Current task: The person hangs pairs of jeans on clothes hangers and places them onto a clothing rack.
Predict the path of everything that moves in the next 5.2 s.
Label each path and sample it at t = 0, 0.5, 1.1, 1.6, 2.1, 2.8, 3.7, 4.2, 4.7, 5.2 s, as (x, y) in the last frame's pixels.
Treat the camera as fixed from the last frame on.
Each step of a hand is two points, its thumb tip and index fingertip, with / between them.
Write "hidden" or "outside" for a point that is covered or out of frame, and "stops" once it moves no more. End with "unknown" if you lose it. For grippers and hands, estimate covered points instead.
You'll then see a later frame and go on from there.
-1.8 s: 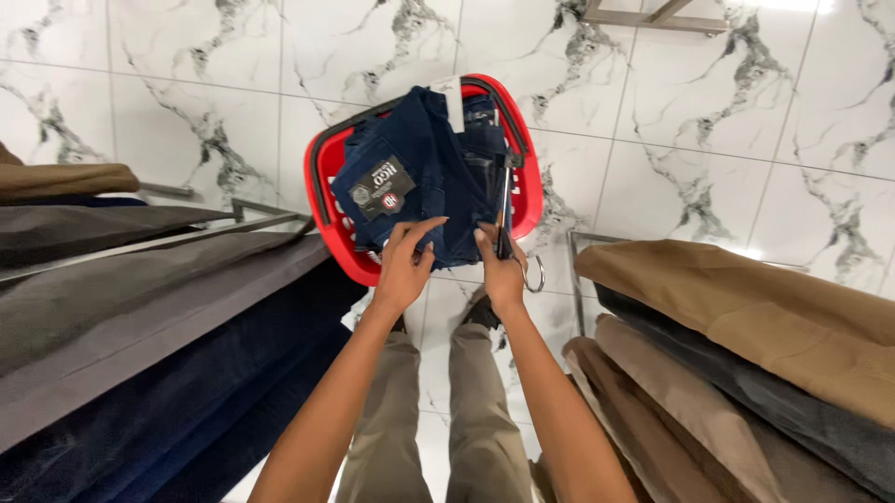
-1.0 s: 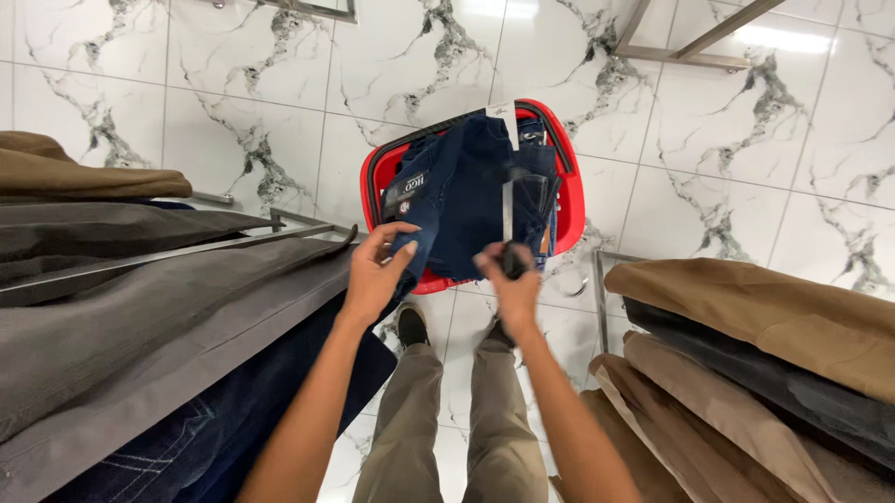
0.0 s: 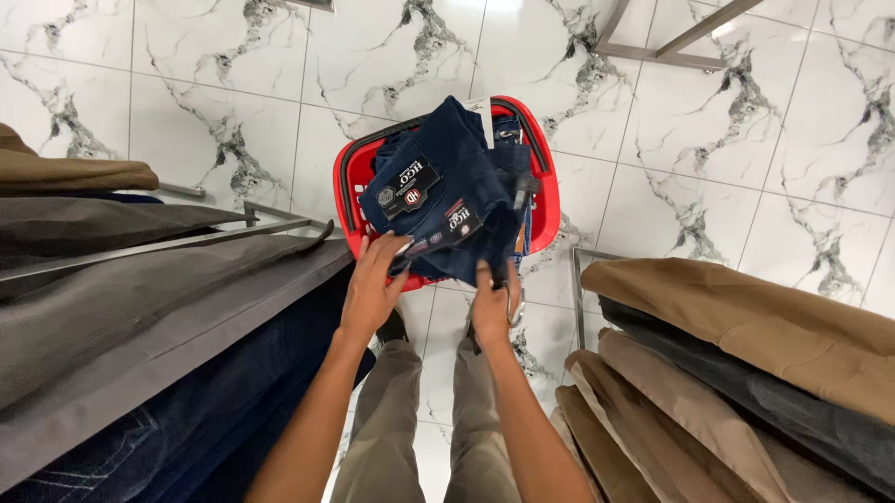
dark blue faded jeans: (445, 193) (470, 265) (473, 408) (467, 248) (458, 216) (435, 197) (429, 213) (400, 204) stops
black and metal clip hanger: (503, 272) (626, 298) (656, 370) (619, 172) (545, 176) (461, 196) (454, 184) (432, 125) (421, 132) (429, 139)
left hand: (408, 271)/(410, 238) (380, 308)/(364, 281) (348, 386)/(342, 346) (348, 219)/(329, 206) (370, 217)/(351, 197) (388, 184)/(386, 178) (370, 191)/(354, 171) (351, 184)/(363, 169) (355, 175)/(361, 165) (352, 174)/(357, 164)
right hand: (481, 261)/(507, 258) (602, 283)/(606, 274) (618, 356)/(619, 343) (580, 172)/(586, 166) (522, 181)/(522, 169) (459, 176)/(475, 178) (411, 162)/(415, 144) (385, 157)/(377, 135) (376, 158)/(371, 140) (382, 186)/(373, 135)

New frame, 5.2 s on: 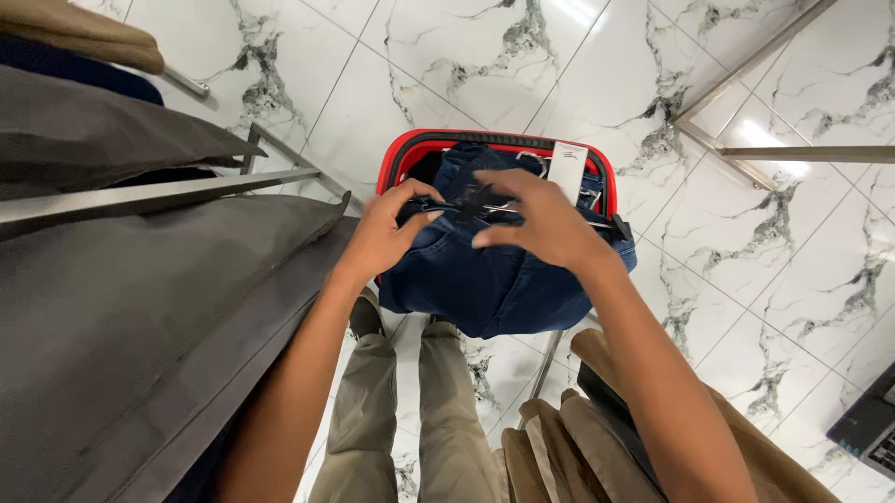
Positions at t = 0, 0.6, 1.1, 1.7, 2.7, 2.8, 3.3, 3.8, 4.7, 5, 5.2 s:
dark blue faded jeans: (489, 277) (518, 264) (541, 265) (535, 258) (531, 258) (537, 257) (569, 266) (567, 276) (558, 273) stops
black and metal clip hanger: (545, 212) (530, 195) (549, 189) (542, 187) (535, 191) (547, 191) (572, 199) (580, 205) (567, 207) (574, 208) (563, 205)
left hand: (437, 209)/(446, 199) (418, 184)/(431, 176) (483, 154)/(489, 132) (590, 243)/(582, 235) (635, 199)/(622, 189) (645, 214)/(625, 189) (675, 213)/(661, 206) (674, 214)/(670, 204) (671, 234)/(663, 221) (620, 184)/(611, 163) (505, 153)/(467, 140)
right hand: (472, 243)/(478, 174) (626, 227)/(626, 208) (627, 235)/(629, 242) (620, 244)/(628, 223) (625, 226)/(626, 236) (628, 227)/(627, 239) (645, 238)/(648, 254) (647, 250)/(647, 255) (643, 242)/(643, 248) (667, 225)/(661, 217) (640, 223)/(639, 219)

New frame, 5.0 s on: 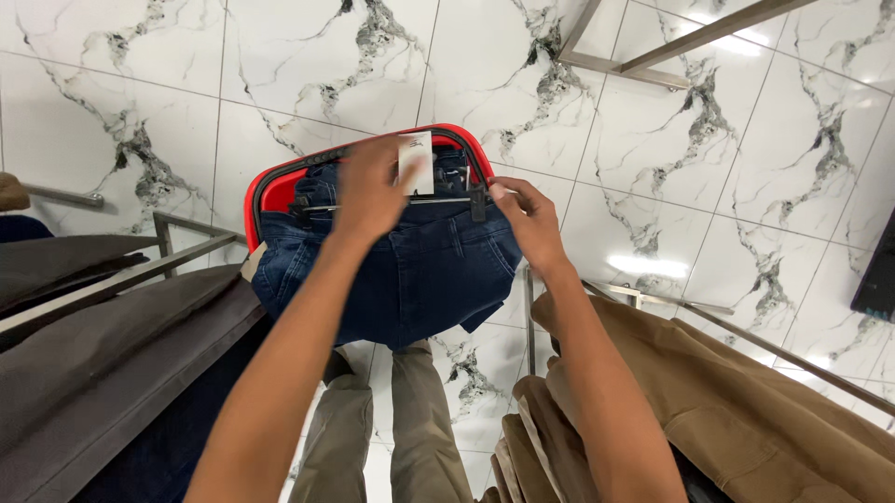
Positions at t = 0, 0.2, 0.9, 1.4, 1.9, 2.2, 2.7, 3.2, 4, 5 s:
dark blue faded jeans: (392, 272) (390, 276) (381, 292) (367, 373) outside outside outside outside outside outside
black and metal clip hanger: (392, 201) (385, 202) (385, 223) (366, 348) outside outside outside outside outside outside
left hand: (423, 162)/(411, 143) (300, 173)/(270, 171) (299, 236)/(278, 246) (287, 372)/(282, 341) outside outside outside outside outside outside
right hand: (488, 186)/(488, 177) (462, 193)/(470, 187) (469, 211)/(473, 205) (467, 325)/(479, 310) outside outside outside outside outside outside

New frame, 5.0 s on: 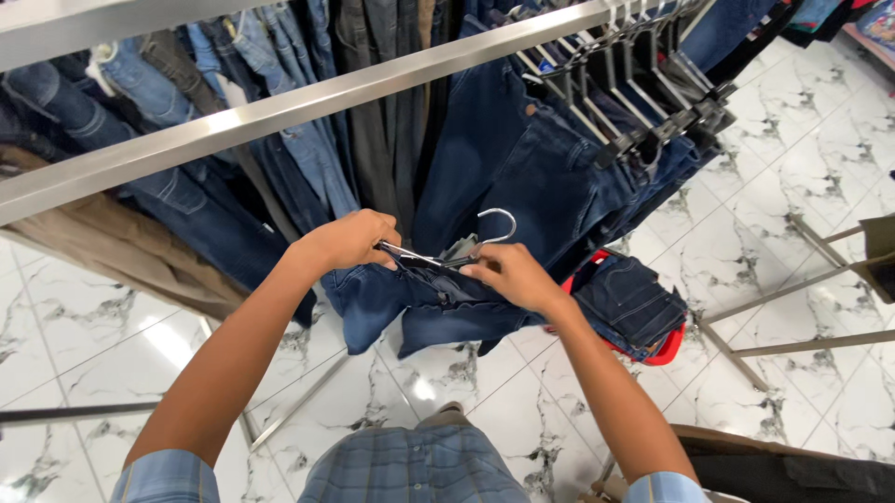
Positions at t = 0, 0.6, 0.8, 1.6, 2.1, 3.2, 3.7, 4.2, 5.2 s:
dark blue faded jeans: (427, 307) (496, 234) (506, 218) (500, 198) (504, 217) (525, 181) (525, 197) (523, 202) (525, 229)
black and metal clip hanger: (459, 261) (537, 146) (547, 112) (557, 78) (542, 98) stops
left hand: (396, 264)/(404, 255) (434, 132)/(401, 68) (430, 99)/(418, 65) (464, 54)/(447, 32) (439, 131)/(425, 102) (417, 168)/(404, 174) (407, 193)/(403, 200) (387, 269)/(377, 258) (462, 317)/(451, 316)
right hand: (466, 271)/(464, 260) (545, 143)/(547, 150) (553, 101)/(556, 108) (551, 69)/(564, 74) (543, 224)/(570, 236) (537, 273)/(538, 281) (530, 295)/(533, 298) (502, 336)/(502, 343) (468, 341)/(474, 342)

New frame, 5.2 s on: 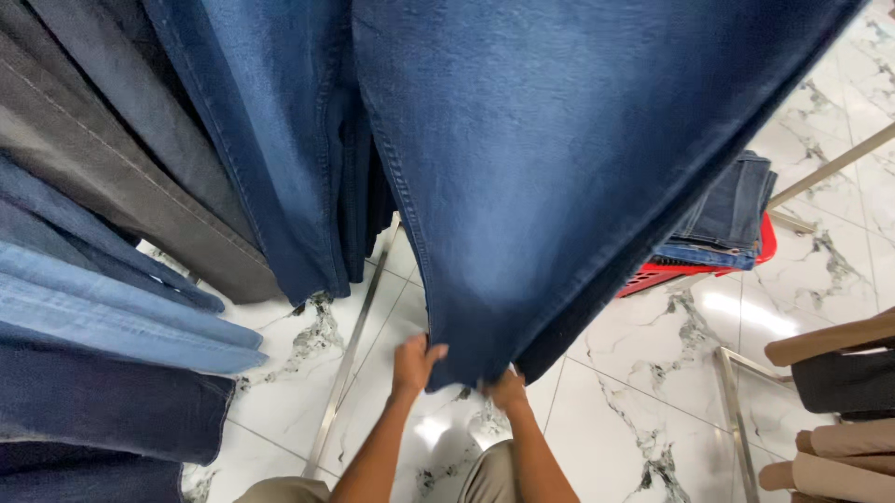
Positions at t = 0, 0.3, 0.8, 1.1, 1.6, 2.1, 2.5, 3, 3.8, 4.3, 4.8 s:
dark blue faded jeans: (475, 154) (495, 166) (451, 108) (460, 110) (447, 138) (483, 118) (482, 25) outside outside stops
left hand: (451, 346)/(433, 353) (359, 357)/(358, 338) (228, 157)/(216, 154) (272, 203)/(262, 195) (321, 324)/(305, 339) (245, 322)/(207, 329) unknown
right hand: (481, 379)/(489, 373) (413, 446)/(410, 452) (324, 176)/(343, 186) (338, 197)/(354, 182) (348, 324)/(362, 323) (384, 351)/(386, 354) (684, 56)/(598, 27) (627, 450)/(540, 392) unknown

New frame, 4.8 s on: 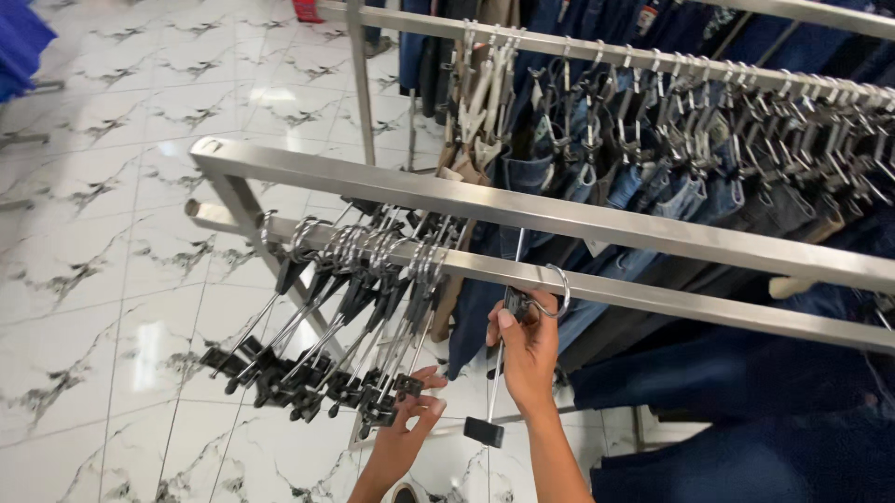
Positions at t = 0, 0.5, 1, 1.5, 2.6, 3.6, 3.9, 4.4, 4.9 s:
black and metal clip hanger: (513, 305) (632, 408) outside outside outside outside outside outside outside
left hand: (440, 403)/(444, 384) (543, 429)/(545, 407) outside outside outside outside outside outside outside
right hand: (506, 313)/(515, 293) (633, 416)/(630, 390) outside outside outside outside outside outside outside

